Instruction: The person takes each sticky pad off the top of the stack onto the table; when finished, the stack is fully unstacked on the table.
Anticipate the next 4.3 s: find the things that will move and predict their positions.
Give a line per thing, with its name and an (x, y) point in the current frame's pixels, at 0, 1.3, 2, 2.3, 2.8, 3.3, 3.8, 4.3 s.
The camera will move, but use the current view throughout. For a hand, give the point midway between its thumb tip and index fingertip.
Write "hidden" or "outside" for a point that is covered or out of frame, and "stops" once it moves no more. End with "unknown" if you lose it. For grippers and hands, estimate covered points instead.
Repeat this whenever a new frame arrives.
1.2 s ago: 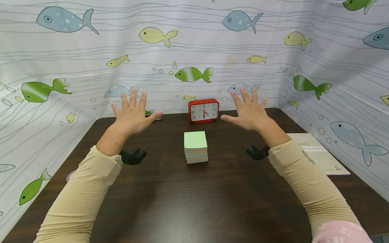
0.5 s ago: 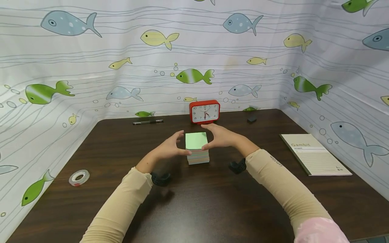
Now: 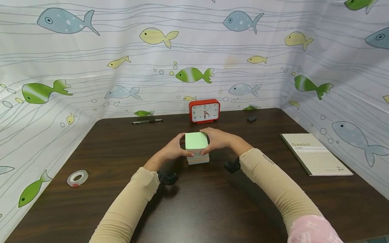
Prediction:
green sticky pad: (196, 141) (223, 150) stops
pink sticky pad: hidden (196, 142) (196, 142) (197, 143) (203, 142) (222, 140) (237, 144) (245, 148)
right hand: (197, 142) (225, 150) (209, 143) (197, 142) (204, 145) (223, 142) (240, 145) (248, 147)

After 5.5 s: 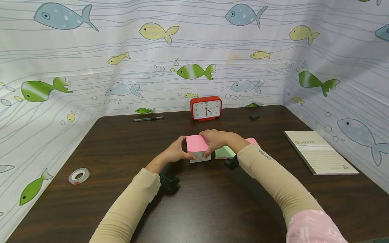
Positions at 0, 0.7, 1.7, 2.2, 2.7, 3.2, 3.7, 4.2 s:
pink sticky pad: (198, 144) (225, 140) (272, 139) (273, 144) stops
blue sticky pad: hidden (198, 145) (198, 145) (198, 145) (198, 145) (197, 145) (203, 146) (201, 173)
right hand: (198, 145) (228, 142) (276, 140) (270, 139) (225, 139) (195, 145) (203, 149) (202, 175)

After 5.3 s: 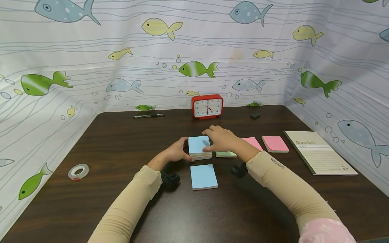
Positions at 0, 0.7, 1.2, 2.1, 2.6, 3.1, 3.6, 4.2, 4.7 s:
blue sticky pad: (199, 145) (199, 145) (206, 143) (225, 160) (231, 168) (232, 171) stops
right hand: (200, 144) (199, 147) (207, 145) (225, 162) (231, 170) (232, 172) (222, 165) (212, 156) (201, 149)

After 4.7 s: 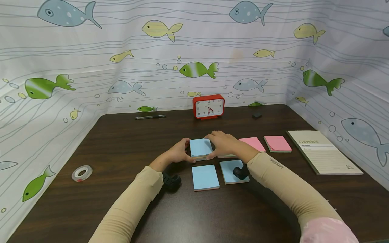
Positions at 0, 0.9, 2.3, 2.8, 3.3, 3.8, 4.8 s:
blue sticky pad: (201, 147) (206, 147) (246, 163) (267, 168) (272, 172) stops
right hand: (202, 149) (206, 148) (243, 165) (264, 168) (261, 165) (235, 157) (202, 150)

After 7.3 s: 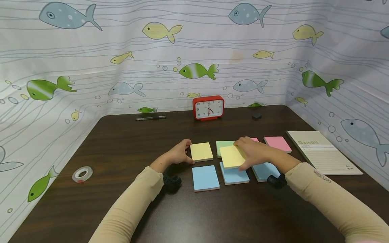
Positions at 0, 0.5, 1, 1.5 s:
yellow sticky pad: (233, 157) (247, 160) (265, 162) (286, 162)
right hand: (233, 159) (247, 163) (266, 164) (287, 164)

